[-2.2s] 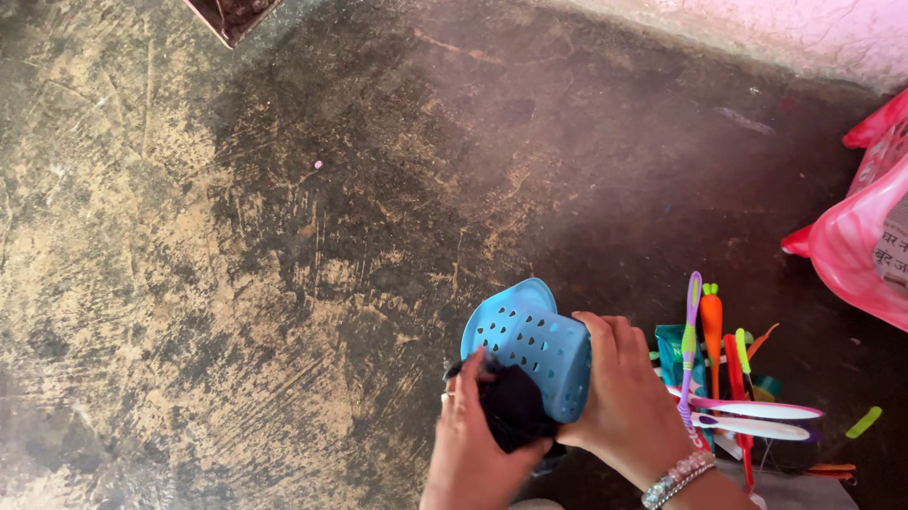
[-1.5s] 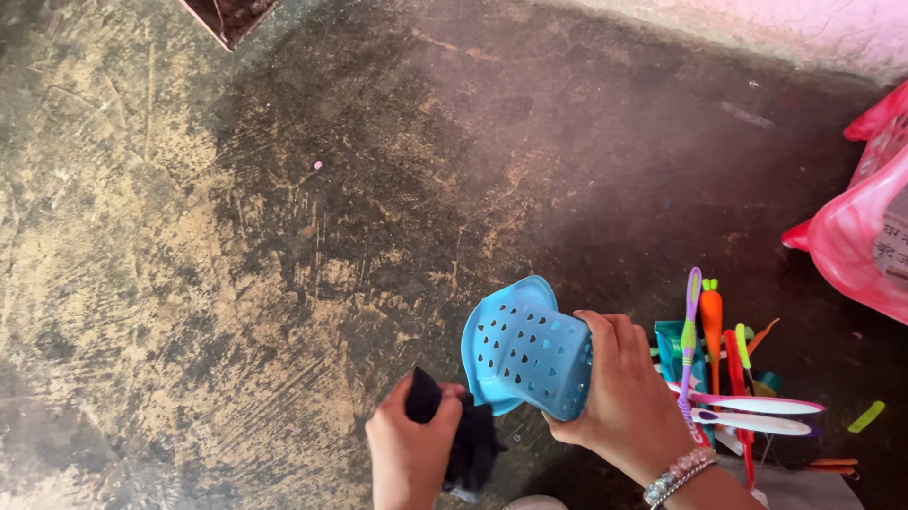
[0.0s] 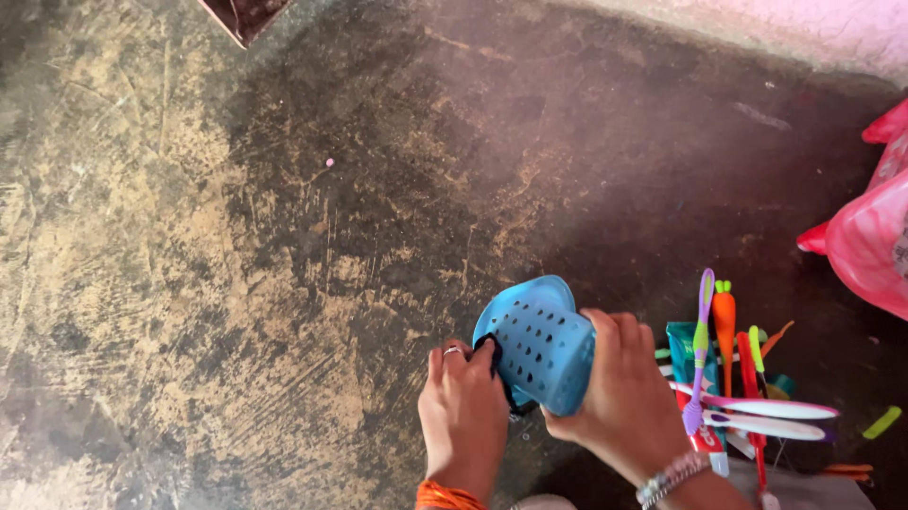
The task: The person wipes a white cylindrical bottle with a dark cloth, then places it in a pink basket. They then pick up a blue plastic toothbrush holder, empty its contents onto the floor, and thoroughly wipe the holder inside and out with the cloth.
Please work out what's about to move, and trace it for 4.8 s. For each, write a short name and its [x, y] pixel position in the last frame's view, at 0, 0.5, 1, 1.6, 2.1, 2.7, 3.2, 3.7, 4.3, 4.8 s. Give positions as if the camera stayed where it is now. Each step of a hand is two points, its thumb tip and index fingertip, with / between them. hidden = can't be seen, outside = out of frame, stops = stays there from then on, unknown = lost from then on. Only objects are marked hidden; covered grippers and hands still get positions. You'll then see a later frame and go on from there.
blue plastic toothbrush holder: [536, 344] [544, 342] [545, 345] [552, 345] [562, 347] [563, 349] [564, 351] [563, 357] [557, 358] [558, 364]
dark cloth: [502, 380] [515, 399] [517, 402] [515, 400] [531, 398] [519, 342] [526, 382] [529, 400] [516, 352] [518, 354]
left hand: [496, 372]/[489, 341] [497, 357]/[490, 348] [498, 367]/[494, 358] [502, 351]/[498, 338] [509, 347]/[512, 334] [518, 355]/[512, 350] [515, 347]/[507, 338] [525, 342]/[522, 320] [516, 360]/[515, 344] [519, 346]/[512, 328]
right hand: [551, 410]/[588, 306] [553, 407]/[594, 307] [554, 407]/[591, 309] [562, 408]/[595, 309] [575, 411]/[616, 318] [577, 416]/[617, 321] [579, 417]/[618, 325] [587, 424]/[609, 333] [580, 427]/[604, 336] [578, 434]/[595, 338]

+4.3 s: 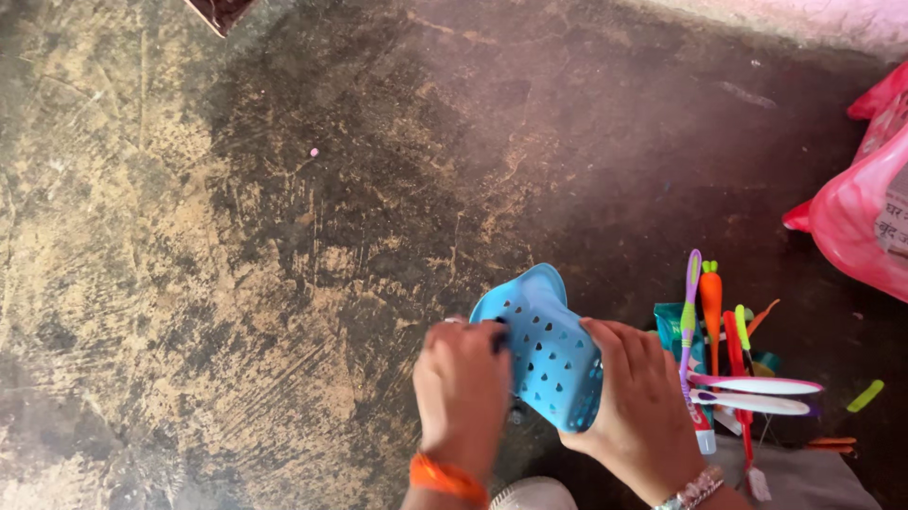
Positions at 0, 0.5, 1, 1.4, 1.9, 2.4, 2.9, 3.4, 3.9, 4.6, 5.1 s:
blue plastic toothbrush holder: [543, 348] [544, 355] [550, 356] [549, 354] [533, 356] [534, 352] [528, 350] [525, 356] [505, 371] [494, 349] [501, 352]
dark cloth: [502, 344] [504, 347] [509, 323] [505, 320] [488, 388] [491, 388] [485, 394] [485, 413] [472, 404] [488, 373] [477, 375]
left hand: [502, 352]/[501, 337] [505, 338]/[498, 320] [521, 339]/[509, 324] [505, 332]/[500, 323] [479, 331]/[471, 323] [490, 359]/[482, 336] [490, 388]/[487, 362] [477, 393]/[474, 366] [483, 404]/[477, 372] [497, 404]/[499, 366] [487, 382]/[484, 349]
right hand: [568, 417]/[589, 324] [566, 424]/[579, 327] [569, 422]/[586, 327] [572, 423]/[589, 326] [564, 425]/[572, 326] [570, 421]/[586, 324] [562, 419]/[575, 322] [544, 430]/[570, 323] [509, 425]/[536, 337] [528, 415]/[522, 332] [540, 420]/[527, 328]

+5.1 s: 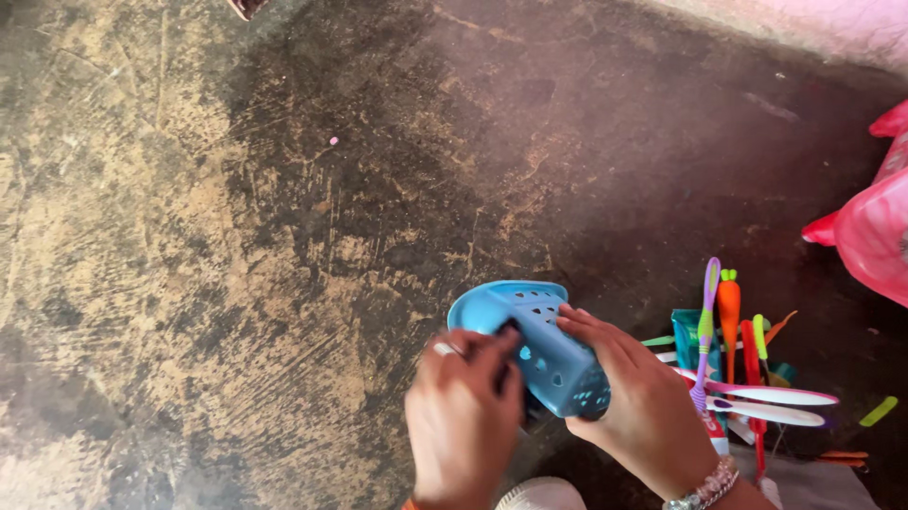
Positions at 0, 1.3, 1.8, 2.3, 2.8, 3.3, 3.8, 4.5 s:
blue plastic toothbrush holder: [532, 344] [570, 349] [586, 326] [579, 334] [575, 337] [576, 337] [565, 334] [564, 334]
dark cloth: [508, 366] [514, 359] [522, 375] [523, 362] [521, 368] [534, 374] [562, 385] [539, 363]
left hand: [518, 373]/[517, 341] [522, 362]/[516, 332] [526, 364]/[518, 335] [528, 369]/[526, 340] [524, 371]/[518, 342] [542, 387]/[536, 357] [567, 403]/[557, 372] [554, 385]/[545, 361]
right hand: [568, 415]/[561, 322] [586, 418]/[579, 336] [575, 401]/[657, 298] [575, 400]/[635, 312] [577, 410]/[626, 312] [583, 408]/[632, 313] [585, 405]/[622, 312] [583, 411]/[610, 325]

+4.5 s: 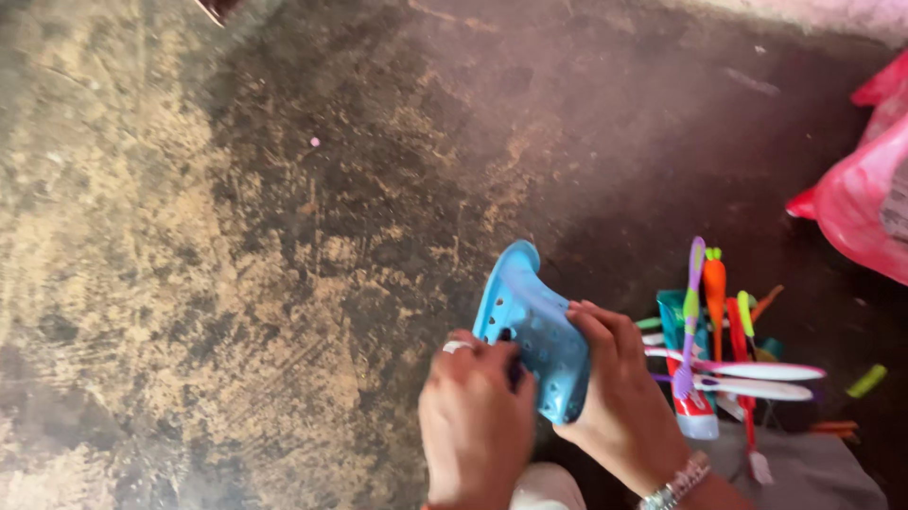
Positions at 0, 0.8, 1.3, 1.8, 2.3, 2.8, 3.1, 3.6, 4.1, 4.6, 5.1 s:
blue plastic toothbrush holder: [536, 330] [522, 333] [528, 338] [528, 332] [506, 342] [510, 343] [510, 336] [508, 327] [517, 320] [525, 324] [564, 388]
dark cloth: [514, 361] [536, 386] [494, 350] [516, 365] [476, 361] [473, 367] [471, 378] [491, 366] [502, 427] [461, 383] [662, 358]
left hand: [529, 382]/[520, 359] [540, 404]/[534, 372] [512, 368]/[501, 342] [530, 377]/[521, 349] [491, 354]/[481, 331] [482, 357]/[469, 339] [480, 369]/[467, 348] [502, 371]/[493, 341] [499, 392]/[492, 361] [446, 353]/[435, 339] [550, 336]/[510, 298]
right hand: [560, 405]/[579, 318] [552, 404]/[566, 317] [545, 404]/[563, 326] [550, 404]/[561, 322] [534, 411]/[532, 334] [520, 428]/[535, 329] [513, 405]/[559, 300] [539, 411]/[531, 331] [553, 397]/[527, 331] [532, 436]/[539, 335] [665, 350]/[649, 319]

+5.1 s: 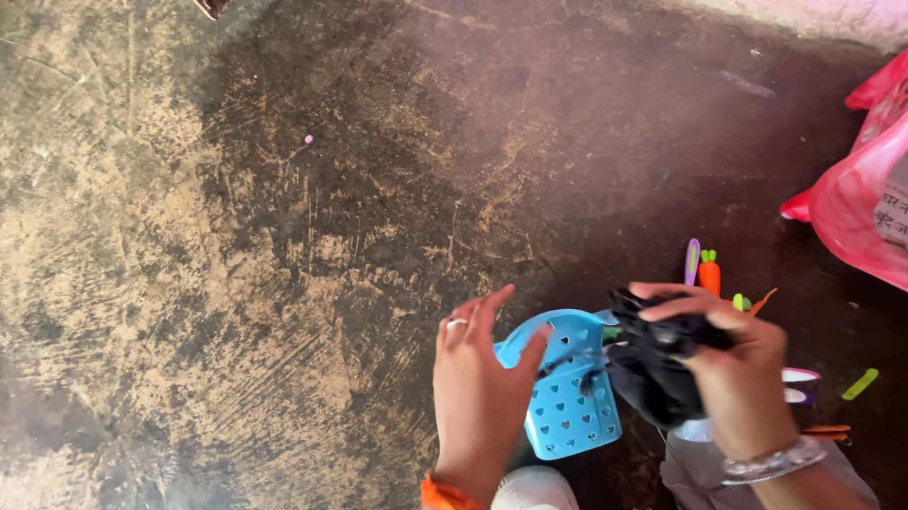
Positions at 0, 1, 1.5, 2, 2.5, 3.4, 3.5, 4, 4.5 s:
blue plastic toothbrush holder: [563, 382] [499, 356] [450, 342] [441, 357] [454, 332] [523, 362] [519, 363] [535, 373] [514, 362]
dark cloth: [661, 354] [546, 359] [512, 325] [610, 380] [566, 342] [667, 301] [626, 295] [529, 360] [505, 338]
left hand: [550, 330]/[510, 292] [466, 337]/[458, 330] [411, 353]/[418, 331] [375, 361]/[402, 328] [399, 329]/[388, 310] [545, 416]/[550, 403] [540, 416]/[545, 399] [551, 438]/[545, 411] [535, 379]/[543, 356]
right hand: [665, 347]/[650, 315] [547, 391]/[535, 350] [541, 349]/[520, 318] [640, 374]/[621, 329] [557, 373]/[572, 329] [715, 335]/[703, 272] [665, 345]/[682, 287] [610, 337]/[595, 301] [579, 350]/[547, 301]

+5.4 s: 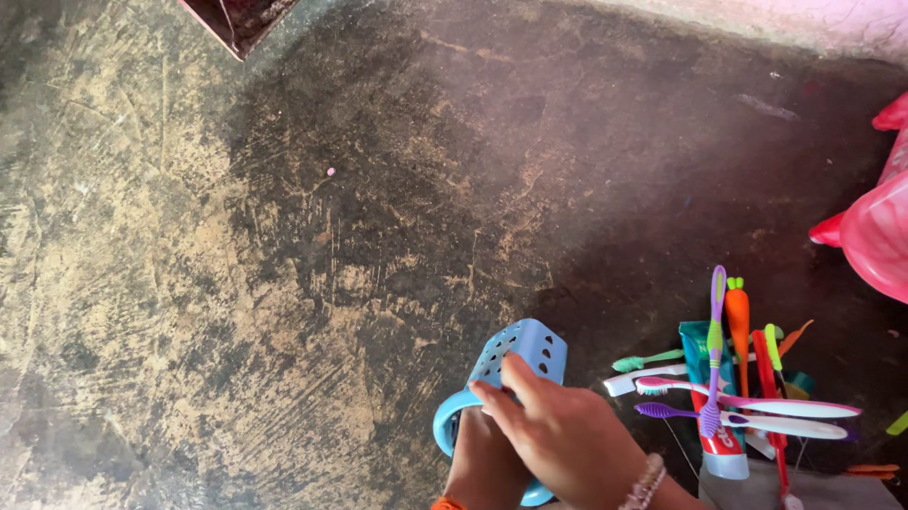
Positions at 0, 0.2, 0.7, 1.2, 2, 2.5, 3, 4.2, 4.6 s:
blue plastic toothbrush holder: [508, 382] [507, 385] [496, 379] [502, 380] [545, 340] [541, 338] [546, 339] [586, 361] [613, 368]
left hand: [522, 427]/[518, 416] [506, 430]/[502, 418] [450, 401]/[469, 387] [506, 426]/[509, 380] [562, 359]/[569, 355] [565, 368]/[569, 369] [521, 421]/[520, 426] [445, 444]/[413, 396] [453, 445]/[430, 393]
right hand: [506, 422]/[481, 385] [471, 426]/[477, 398] [455, 433]/[454, 408] [475, 371]/[476, 365] [486, 392]/[494, 384] [481, 398]/[490, 390] [487, 387]/[491, 386] [641, 320]/[640, 281] [658, 329]/[659, 269]

